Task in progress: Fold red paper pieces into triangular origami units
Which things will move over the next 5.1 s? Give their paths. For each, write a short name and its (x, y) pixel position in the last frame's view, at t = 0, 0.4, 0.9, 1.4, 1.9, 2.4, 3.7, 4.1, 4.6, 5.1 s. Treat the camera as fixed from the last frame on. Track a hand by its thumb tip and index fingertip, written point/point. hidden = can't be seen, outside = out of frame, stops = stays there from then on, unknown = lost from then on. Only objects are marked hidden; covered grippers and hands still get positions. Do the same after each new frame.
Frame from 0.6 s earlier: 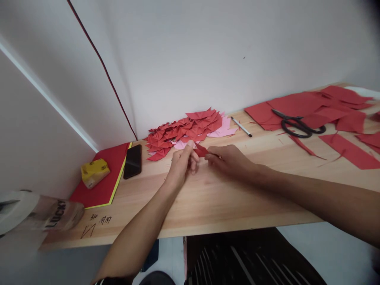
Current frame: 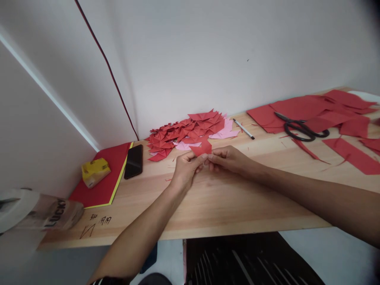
small folded red origami paper: (202, 149) (203, 150) (205, 153) (206, 154) (208, 155) (208, 156) (203, 153) (203, 154) (205, 154) (206, 153)
left hand: (208, 155)/(205, 161) (207, 155)/(204, 159) (210, 158)/(208, 160) (209, 158)/(206, 165) (207, 154)/(202, 164) (211, 161)/(209, 164) (206, 158)/(205, 162) (209, 158)/(204, 165) (209, 161)/(205, 165) (211, 162)/(208, 166)
right hand: (207, 158)/(210, 169) (205, 162)/(211, 170) (208, 158)/(210, 164) (207, 160)/(211, 164) (208, 156)/(214, 167) (208, 159)/(214, 164) (209, 157)/(208, 157) (209, 158)/(208, 161) (210, 159)/(211, 161) (210, 158)/(213, 160)

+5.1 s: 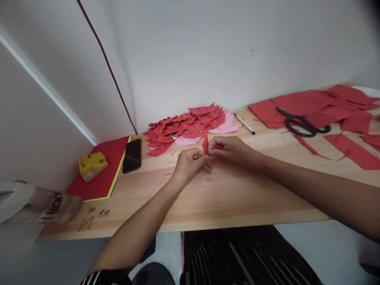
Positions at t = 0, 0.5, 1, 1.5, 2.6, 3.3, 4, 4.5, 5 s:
left hand: (210, 157)/(207, 160) (211, 157)/(209, 160) (212, 155)/(210, 161) (211, 153)/(205, 159) (212, 156)/(209, 162) (216, 158)/(212, 163) (216, 156)/(214, 162) (211, 151)/(209, 160) (203, 151)/(204, 150)
right hand: (210, 153)/(212, 155) (210, 151)/(212, 153) (210, 151)/(211, 150) (210, 149)/(211, 150) (209, 152)/(212, 153) (211, 152)/(215, 158) (209, 151)/(222, 161) (209, 151)/(208, 150) (209, 150)/(211, 151)

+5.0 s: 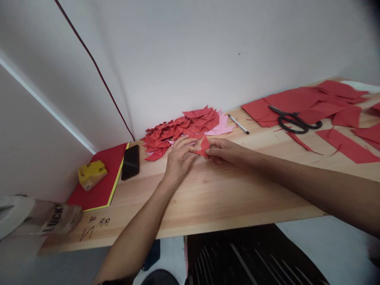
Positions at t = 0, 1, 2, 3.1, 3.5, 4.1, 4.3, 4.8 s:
left hand: (198, 154)/(199, 153) (203, 155)/(200, 156) (201, 155)/(192, 151) (205, 155)/(200, 160) (204, 153)/(201, 161) (203, 153)/(201, 159) (201, 151)/(201, 158) (202, 153)/(197, 162)
right hand: (204, 153)/(206, 154) (204, 155)/(207, 156) (203, 159)/(208, 162) (203, 158)/(207, 162) (204, 157)/(207, 163) (202, 158)/(207, 166) (203, 158)/(205, 165) (207, 157)/(210, 164)

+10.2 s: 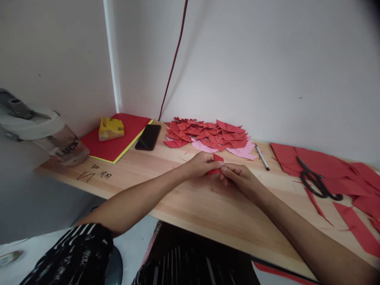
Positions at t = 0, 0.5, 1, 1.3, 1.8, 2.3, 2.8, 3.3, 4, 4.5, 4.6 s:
small folded red origami paper: (218, 161) (223, 156) (223, 157) (222, 161) (222, 161) (222, 161) (222, 162) (222, 163) (221, 167) stops
left hand: (227, 164)/(216, 172) (222, 152)/(217, 161) (223, 162)/(218, 165) (222, 168)/(219, 168) (224, 164)/(220, 163) (221, 165)/(218, 153) (220, 168)/(221, 158) (220, 165)/(221, 162) stops
right hand: (220, 168)/(221, 181) (225, 162)/(223, 171) (222, 164)/(220, 171) (225, 162)/(223, 164) (227, 162)/(224, 163) (229, 160)/(227, 159) (225, 163)/(226, 163) (225, 163)/(227, 164) (225, 164)/(224, 163) stops

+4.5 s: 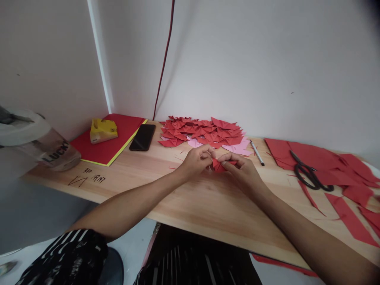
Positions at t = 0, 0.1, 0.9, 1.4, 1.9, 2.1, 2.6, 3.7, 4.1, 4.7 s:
small folded red origami paper: (218, 165) (218, 165) (219, 166) (219, 168) (218, 168) (218, 168) (216, 169) (219, 157) (219, 153) (221, 158)
left hand: (212, 161)/(214, 158) (212, 162)/(215, 159) (213, 162)/(217, 160) (216, 165)/(216, 167) (215, 164)/(216, 167) (213, 164)/(215, 167) (213, 164)/(215, 167) (214, 157)/(214, 160) (216, 153)/(213, 157) (217, 158)/(218, 163)

